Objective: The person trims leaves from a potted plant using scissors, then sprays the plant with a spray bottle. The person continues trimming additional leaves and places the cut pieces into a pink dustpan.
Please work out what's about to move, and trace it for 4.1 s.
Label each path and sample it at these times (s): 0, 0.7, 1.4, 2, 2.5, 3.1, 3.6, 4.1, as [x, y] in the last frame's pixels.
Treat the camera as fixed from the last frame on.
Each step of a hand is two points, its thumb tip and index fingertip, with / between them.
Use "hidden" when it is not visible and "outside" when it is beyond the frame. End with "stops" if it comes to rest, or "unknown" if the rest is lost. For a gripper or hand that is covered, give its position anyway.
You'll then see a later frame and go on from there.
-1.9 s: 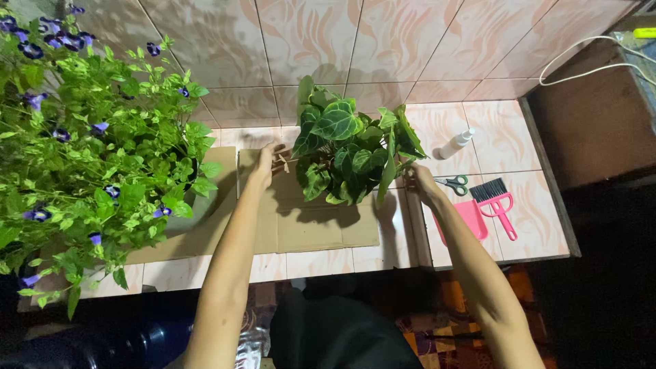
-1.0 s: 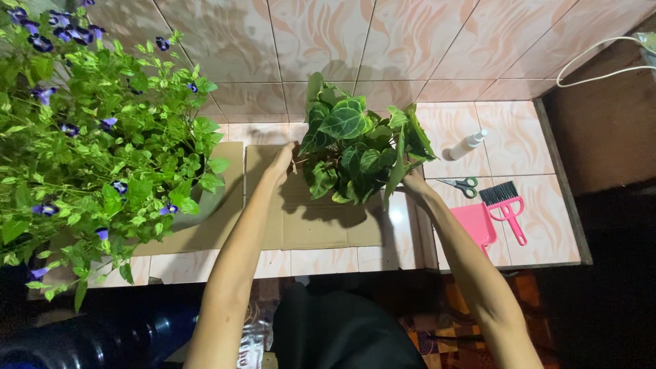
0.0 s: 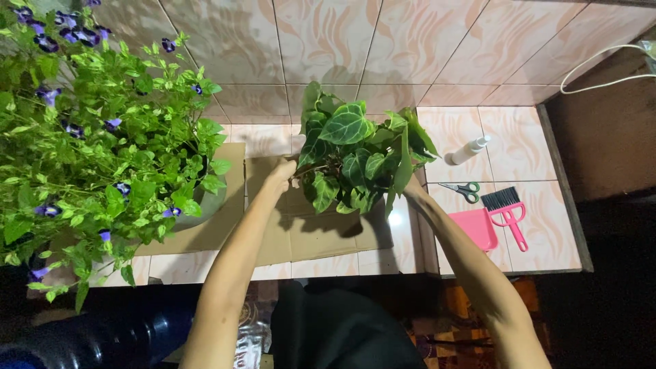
potted plant with heart-shaped veined leaves: [361, 156] [344, 165] [346, 174] [347, 171] stops
scissors with dark green handles: [462, 190] [462, 190] [462, 190] [462, 190] [446, 189] [457, 193] stops
left hand: [291, 166]/[293, 164] [281, 190]/[274, 183] [272, 270]/[280, 247] [269, 263]/[278, 238] [269, 196]/[259, 184] [363, 196]/[354, 180] [360, 194]/[351, 175] [363, 186]/[362, 180]
right hand: [454, 183]/[448, 178] [425, 205]/[421, 198] [391, 202]/[389, 195] [381, 191]/[380, 185] [438, 192]/[442, 182] [465, 204]/[459, 187] [470, 206]/[458, 188] [460, 208]/[459, 191]

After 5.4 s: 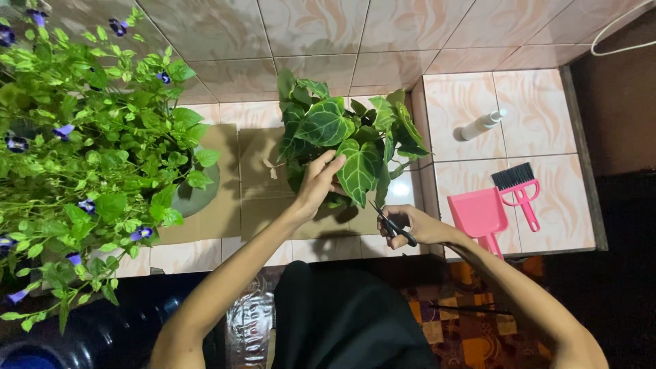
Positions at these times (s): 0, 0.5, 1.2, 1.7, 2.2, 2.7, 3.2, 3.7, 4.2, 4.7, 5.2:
scissors with dark green handles: [390, 223] [396, 222] [365, 202] [344, 187] [343, 175] [341, 172] [343, 171] [338, 174] [336, 172] [333, 171] [331, 170]
left hand: [333, 157]/[338, 156] [347, 167]/[342, 159] [297, 139]/[283, 130] [339, 133]/[317, 109] [340, 142]/[329, 112] [337, 142]/[330, 127] [325, 143]/[320, 133] [338, 141]/[329, 133] [337, 142]/[329, 136] [334, 139]/[326, 136] [328, 140]/[322, 135]
right hand: [386, 251]/[379, 231] [391, 249]/[384, 231] [356, 226]/[355, 210] [327, 198]/[334, 182] [325, 187]/[333, 173] [322, 186]/[330, 171] [327, 189]/[333, 173] [319, 189]/[328, 174] [318, 185]/[328, 171] [315, 182]/[326, 171] [314, 180]/[324, 171]

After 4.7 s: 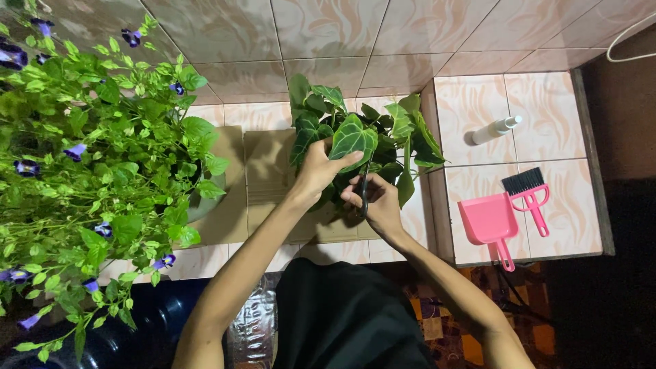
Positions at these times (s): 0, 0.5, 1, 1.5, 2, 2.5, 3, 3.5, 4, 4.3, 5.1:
scissors with dark green handles: [365, 188] [365, 188] [364, 189] [373, 198] [389, 187] [377, 166] [372, 164] [372, 167] [369, 168] [369, 167] [364, 170]
left hand: [364, 154]/[354, 149] [357, 154]/[349, 148] [353, 154]/[343, 140] [346, 159]/[338, 148] [335, 151]/[328, 144] [327, 148]/[323, 140] [325, 150]/[321, 142] stops
right hand: [341, 196]/[351, 183] [342, 195]/[350, 184] [341, 200]/[348, 187] [362, 223]/[364, 204] [387, 219]/[392, 202] [371, 192]/[374, 181] [370, 193]/[372, 179] [371, 197]/[367, 179] [369, 199]/[359, 178] [370, 198]/[364, 177] [367, 202]/[358, 179]

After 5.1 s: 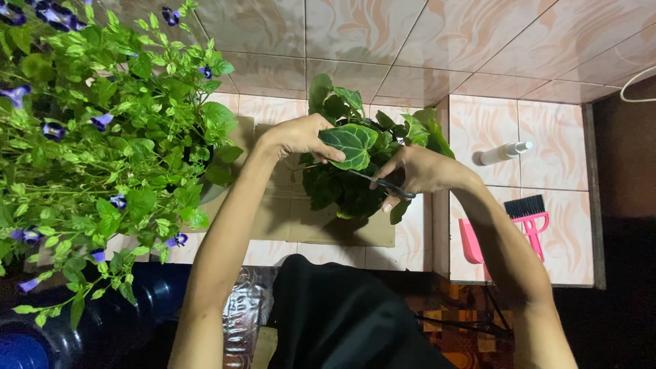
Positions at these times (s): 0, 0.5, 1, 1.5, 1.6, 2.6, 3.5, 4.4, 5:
scissors with dark green handles: [382, 183] [391, 192] [384, 180] [398, 176] [400, 177] [514, 189] [504, 228] [524, 236] [493, 210]
left hand: [344, 162]/[342, 154] [350, 153]/[345, 143] [357, 160]/[348, 151] [360, 170]/[353, 159] [362, 170]/[355, 160] [358, 165]/[346, 144] [364, 156]/[347, 141] [395, 168]/[388, 163] [342, 167]/[343, 160]
right hand: [382, 215]/[374, 191] [364, 191]/[377, 177] [365, 171]/[382, 169] [370, 169]/[391, 168] [371, 171]/[391, 169] [473, 183]/[501, 181] [499, 247]/[497, 229] [512, 247]/[520, 237] [487, 227]/[493, 211]

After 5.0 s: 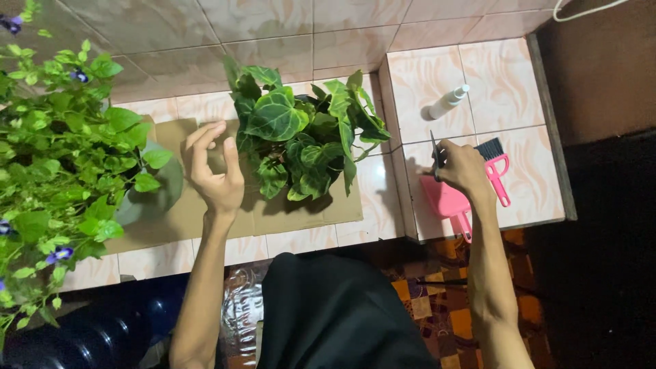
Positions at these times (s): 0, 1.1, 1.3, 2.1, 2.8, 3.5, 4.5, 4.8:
scissors with dark green handles: [437, 157] [413, 194] [406, 198] [403, 203] [416, 176] [420, 155] stops
left hand: [227, 135]/[224, 128] [273, 162]/[272, 160] [280, 166]/[275, 161] [281, 156]/[279, 161] [244, 145]/[256, 145] [204, 169]/[197, 162] [221, 194]/[220, 190] [227, 191]/[226, 190]
right hand: [433, 175]/[437, 157] [413, 214]/[414, 198] [408, 220]/[406, 202] [401, 228]/[399, 204] [413, 192]/[414, 172] [422, 171]/[429, 162] [428, 161]/[426, 157] [381, 180]/[385, 171]

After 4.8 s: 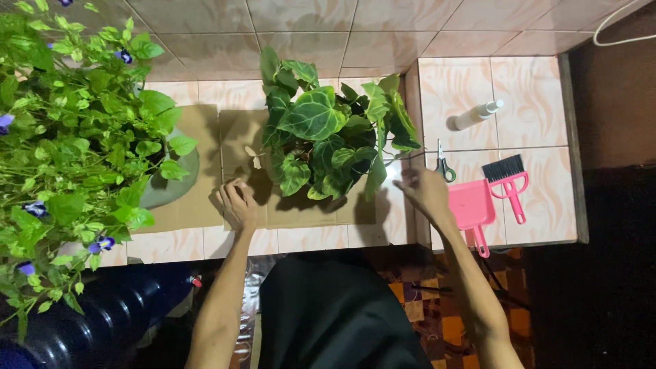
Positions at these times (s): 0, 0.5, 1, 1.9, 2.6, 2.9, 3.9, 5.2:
scissors with dark green handles: [443, 164] [443, 164] [443, 164] [435, 163] [436, 160] [430, 171] [336, 242] [294, 219]
left hand: [240, 183]/[239, 182] [239, 182]/[236, 181] [245, 181]/[246, 181] [277, 192]/[270, 178] [284, 193]/[276, 174] [288, 192]/[276, 174] [276, 187]/[272, 179] [278, 180]/[274, 176]
right hand: [398, 186]/[402, 178] [359, 209]/[361, 202] [348, 217]/[356, 228] [444, 173]/[445, 165] [432, 175]/[441, 168] [422, 184]/[431, 170] [333, 265]/[335, 237] [277, 225]/[287, 209]

